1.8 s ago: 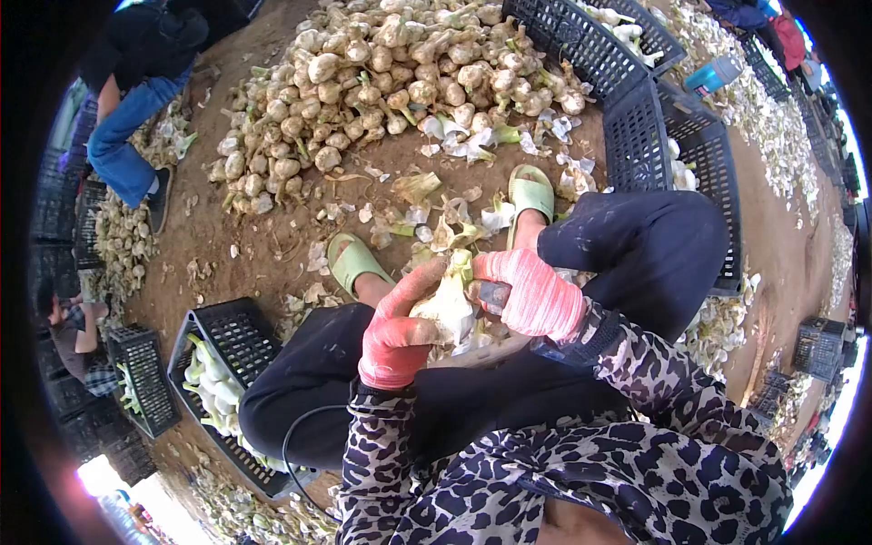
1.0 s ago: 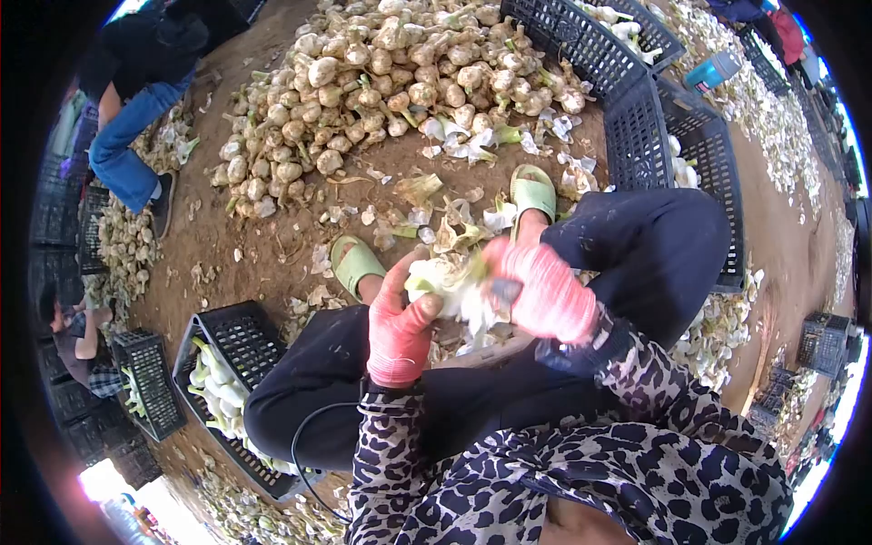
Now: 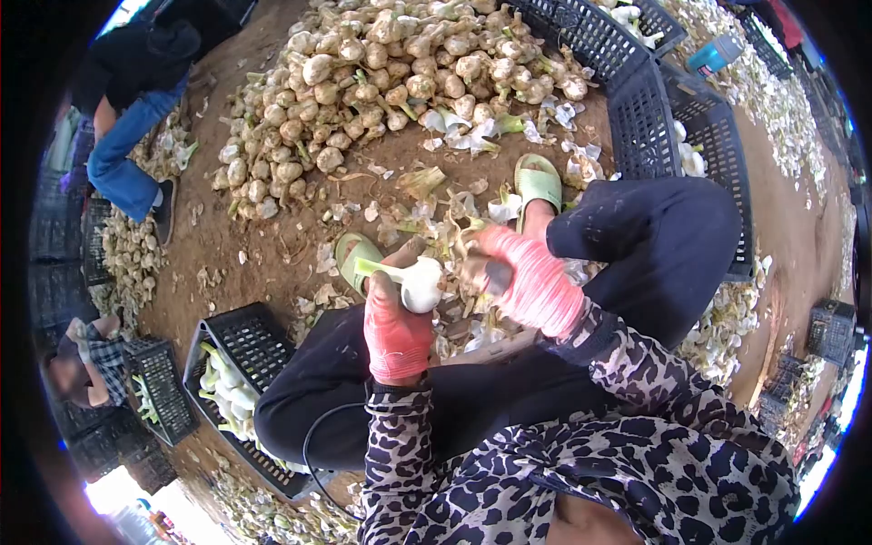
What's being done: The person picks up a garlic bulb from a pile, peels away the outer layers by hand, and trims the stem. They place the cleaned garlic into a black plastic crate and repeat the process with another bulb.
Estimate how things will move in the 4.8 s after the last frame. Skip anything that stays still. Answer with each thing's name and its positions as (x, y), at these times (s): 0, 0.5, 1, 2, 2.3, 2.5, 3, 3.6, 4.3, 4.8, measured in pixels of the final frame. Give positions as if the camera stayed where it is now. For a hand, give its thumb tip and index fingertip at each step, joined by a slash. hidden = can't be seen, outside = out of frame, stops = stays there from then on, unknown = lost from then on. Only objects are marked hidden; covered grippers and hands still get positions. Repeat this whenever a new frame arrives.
garlic bulb with green stem: (420, 283) (412, 285) (425, 288) (395, 293) (421, 288) (427, 279) (427, 275) (417, 274) (415, 281) (388, 276)
small gray peeling knife: (496, 275) (492, 256) (473, 288) (427, 298) (445, 276) (431, 299) (475, 269) (459, 267) (469, 268) (483, 241)
left hand: (375, 277)/(404, 251) (366, 272)/(398, 258) (390, 271)/(418, 262) (323, 274)/(361, 263) (349, 264)/(388, 257) (373, 271)/(399, 250) (383, 305)/(401, 246) (383, 317)/(379, 255) (400, 327)/(383, 251) (350, 248)/(372, 239)
right hand: (473, 270)/(475, 255) (479, 261)/(474, 255) (449, 280)/(448, 262) (402, 288)/(393, 256) (423, 275)/(428, 260) (430, 287)/(431, 268) (448, 265)/(449, 261) (459, 268)/(452, 250) (443, 263)/(442, 247) (507, 208)/(506, 199)

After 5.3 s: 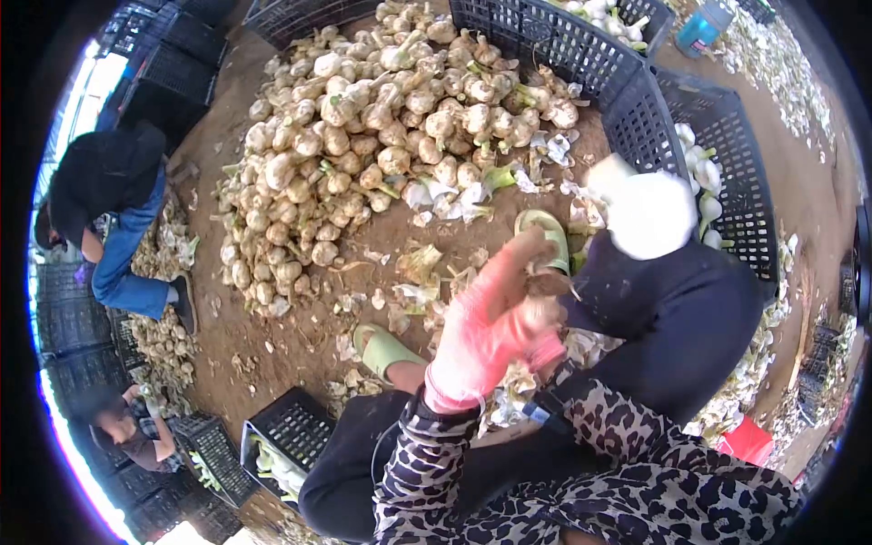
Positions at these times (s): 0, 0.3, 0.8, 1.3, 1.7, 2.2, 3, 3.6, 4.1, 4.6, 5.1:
garlic bulb with green stem: (649, 214) (699, 102) (708, 204) hidden hidden hidden hidden hidden hidden hidden hidden
garlic bulb with green stem: hidden hidden (428, 225) (441, 403) (430, 427) (416, 436) (403, 477) (429, 453) (436, 442) (438, 446) (429, 438)
small gray peeling knife: (487, 336) (492, 316) (504, 293) (470, 383) (455, 410) (460, 431) (491, 377) (477, 427) (486, 426) (489, 434) (482, 374)
left hand: (550, 298)/(542, 242) (401, 191)/(379, 168) (450, 234)/(448, 218) (465, 427)/(435, 380) (450, 446)/(407, 408) (395, 453)/(397, 405) (405, 508)/(385, 431) (427, 480)/(421, 417) (438, 469)/(421, 408) (441, 474)/(429, 414) (400, 447)/(409, 411)
right hand: (484, 319)/(478, 315) (481, 317)/(474, 315) (490, 285)/(492, 267) (454, 381)/(452, 372) (433, 411)/(438, 399) (442, 427)/(438, 405) (478, 356)/(469, 344) (446, 439)/(439, 421) (456, 423)/(451, 411) (462, 439)/(454, 421) (479, 371)/(477, 363)

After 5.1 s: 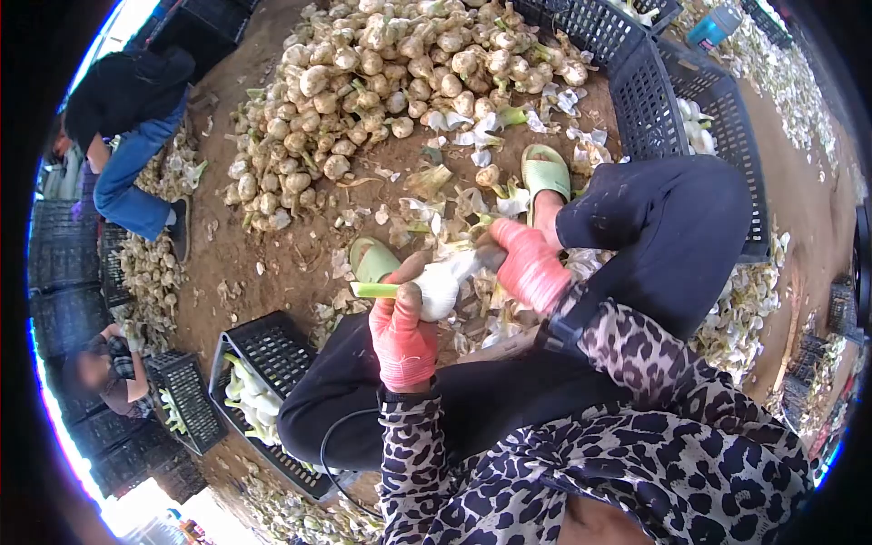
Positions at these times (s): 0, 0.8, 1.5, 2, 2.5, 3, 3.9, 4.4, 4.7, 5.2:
garlic bulb with green stem: (433, 290) (525, 171) hidden hidden hidden hidden hidden hidden hidden hidden
garlic bulb with green stem: hidden hidden (480, 187) (446, 278) (427, 317) (427, 321) (374, 372) (346, 442) (364, 433) (369, 393)
small gray peeling knife: (489, 255) (504, 259) (535, 203) (490, 254) (470, 297) (505, 315) (447, 391) (439, 381) (438, 445) (441, 426)
left hand: (401, 291)/(415, 262) (515, 107)/(525, 92) (492, 200)/(474, 182) (465, 292)/(454, 249) (403, 334)/(425, 290) (384, 329)/(396, 284) (333, 383)/(341, 319) (374, 490)/(295, 368) (380, 470)/(287, 369) (321, 391)/(344, 349)
right hand: (486, 251)/(485, 243) (504, 258)/(494, 246) (513, 191)/(516, 197) (463, 253)/(467, 251) (445, 299)/(456, 297) (469, 313)/(488, 318) (408, 382)/(412, 371) (407, 359)/(375, 307) (401, 443)/(363, 410) (394, 431)/(380, 351)

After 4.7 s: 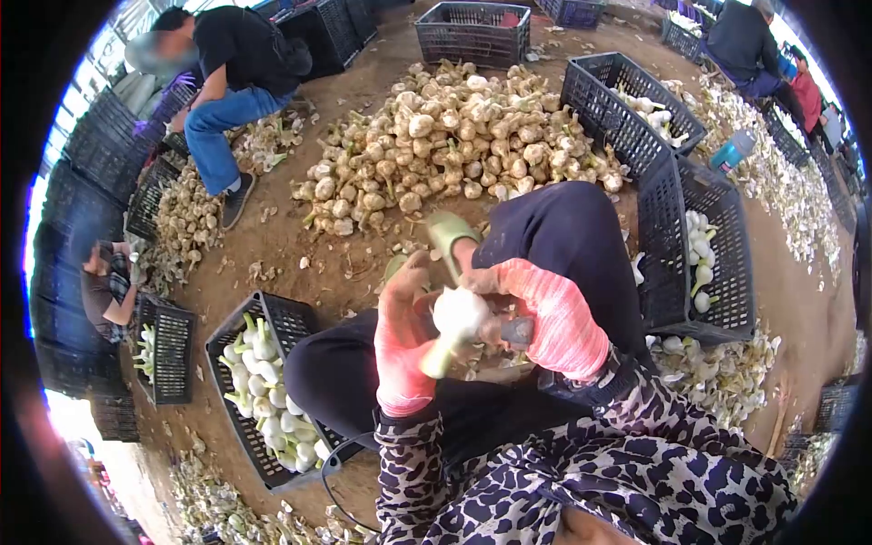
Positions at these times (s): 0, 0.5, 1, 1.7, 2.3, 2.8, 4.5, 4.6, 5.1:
garlic bulb with green stem: (461, 315) (468, 293) (476, 268) (503, 235) (584, 180) (628, 143) hidden hidden hidden
small gray peeling knife: (515, 331) (514, 328) (544, 262) (543, 274) (568, 257) (563, 250) hidden hidden (525, 290)
left hand: (467, 341)/(410, 261) (432, 283)/(457, 264) (451, 259)/(463, 249) (478, 214)/(494, 209) (572, 159)/(579, 165) (628, 139)/(625, 138) (562, 288)/(546, 253) (566, 287)/(551, 252) (513, 311)/(503, 270)
right hand: (485, 329)/(471, 290) (482, 320)/(488, 265) (521, 247)/(511, 235) (534, 267)/(531, 262) (559, 247)/(556, 244) (558, 241)/(551, 240) (530, 271)/(539, 273) (530, 271)/(537, 273) (513, 288)/(518, 282)

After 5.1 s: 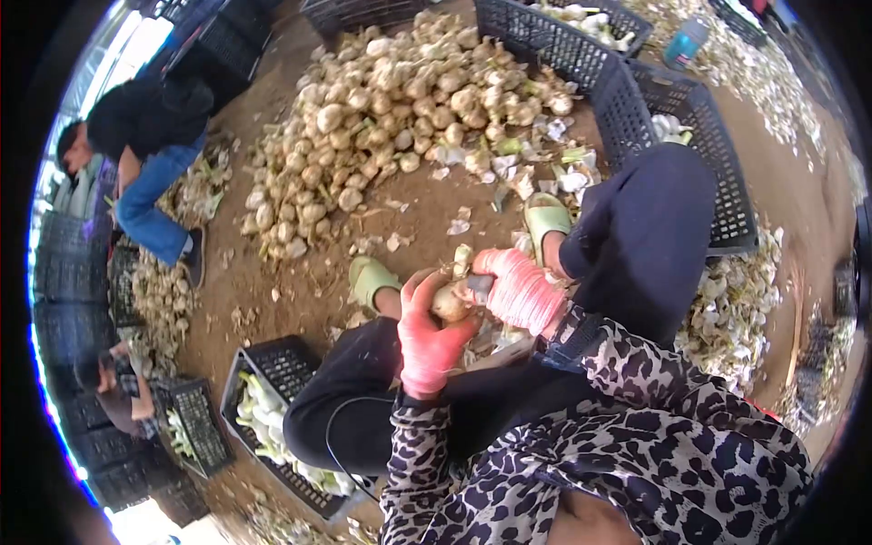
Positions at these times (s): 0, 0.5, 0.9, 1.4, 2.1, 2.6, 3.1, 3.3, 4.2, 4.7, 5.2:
garlic bulb with green stem: (452, 301) (435, 255) (427, 263) (437, 277) (422, 280) (362, 287) (382, 288) (334, 296) (450, 233) (488, 222) (562, 4)
small gray peeling knife: (478, 286) (478, 254) (480, 259) (481, 252) (463, 276) (414, 276) (427, 269) (435, 264) (479, 237) (492, 226) (573, 105)
left hand: (470, 316)/(445, 275) (422, 270)/(424, 252) (402, 261)/(417, 257) (435, 286)/(436, 258) (400, 265)/(410, 256) (331, 277)/(359, 264) (335, 277)/(356, 275) (307, 287)/(324, 285) (414, 221)/(435, 224) (466, 203)/(479, 206) (425, 183)/(415, 184)
right hand: (463, 291)/(469, 277) (460, 251)/(461, 248) (457, 267)/(448, 261) (489, 248)/(487, 243) (458, 281)/(455, 271) (397, 274)/(383, 259) (420, 271)/(419, 266) (454, 275)/(437, 250) (455, 255)/(453, 257) (479, 222)/(486, 213) (566, 92)/(558, 94)

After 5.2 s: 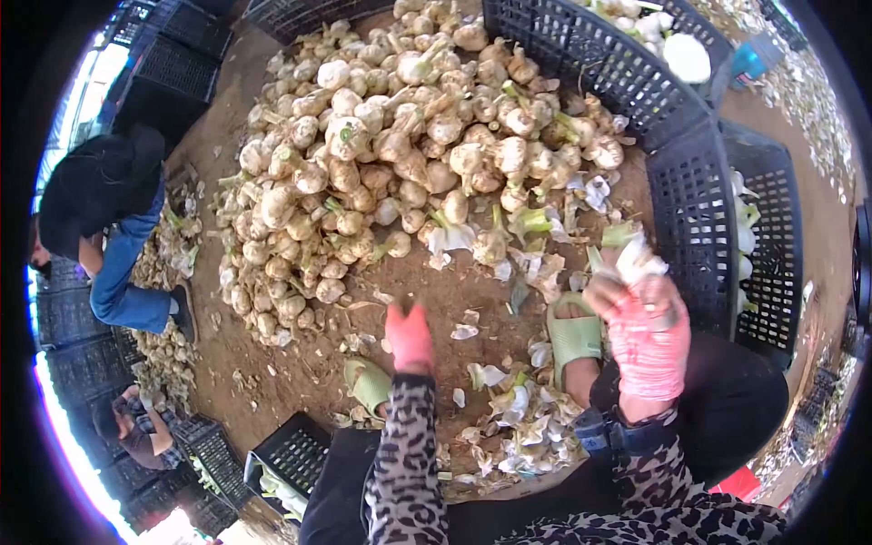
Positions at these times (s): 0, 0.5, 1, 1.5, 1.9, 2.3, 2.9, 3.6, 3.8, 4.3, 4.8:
garlic bulb with long stem: (396, 244) (445, 297) (472, 499) (443, 529) (419, 530) (437, 505) (438, 523) (445, 528) (437, 523) (417, 521) (421, 532)
small gray peeling knife: (661, 319) (533, 342) (496, 477) (478, 520) (470, 512) (467, 498) (482, 509) (482, 527) (481, 526) (491, 528) (475, 538)
left hand: (418, 300)/(406, 291) (449, 293)/(446, 278) (491, 510)/(474, 469) (459, 541)/(441, 512) (439, 542)/(424, 502) (454, 515)/(427, 485) (405, 529)/(432, 504) (429, 532)/(444, 497) (443, 536)/(433, 491) (402, 527)/(405, 494) (386, 528)/(426, 502)
right hand: (657, 284)/(641, 273) (516, 330)/(517, 311) (476, 484)/(488, 467) (452, 525)/(461, 512) (451, 516)/(448, 505) (456, 503)/(457, 491) (463, 516)/(466, 503) (453, 534)/(459, 521) (460, 534)/(466, 520) (466, 522)/(460, 504) (448, 539)/(442, 519)

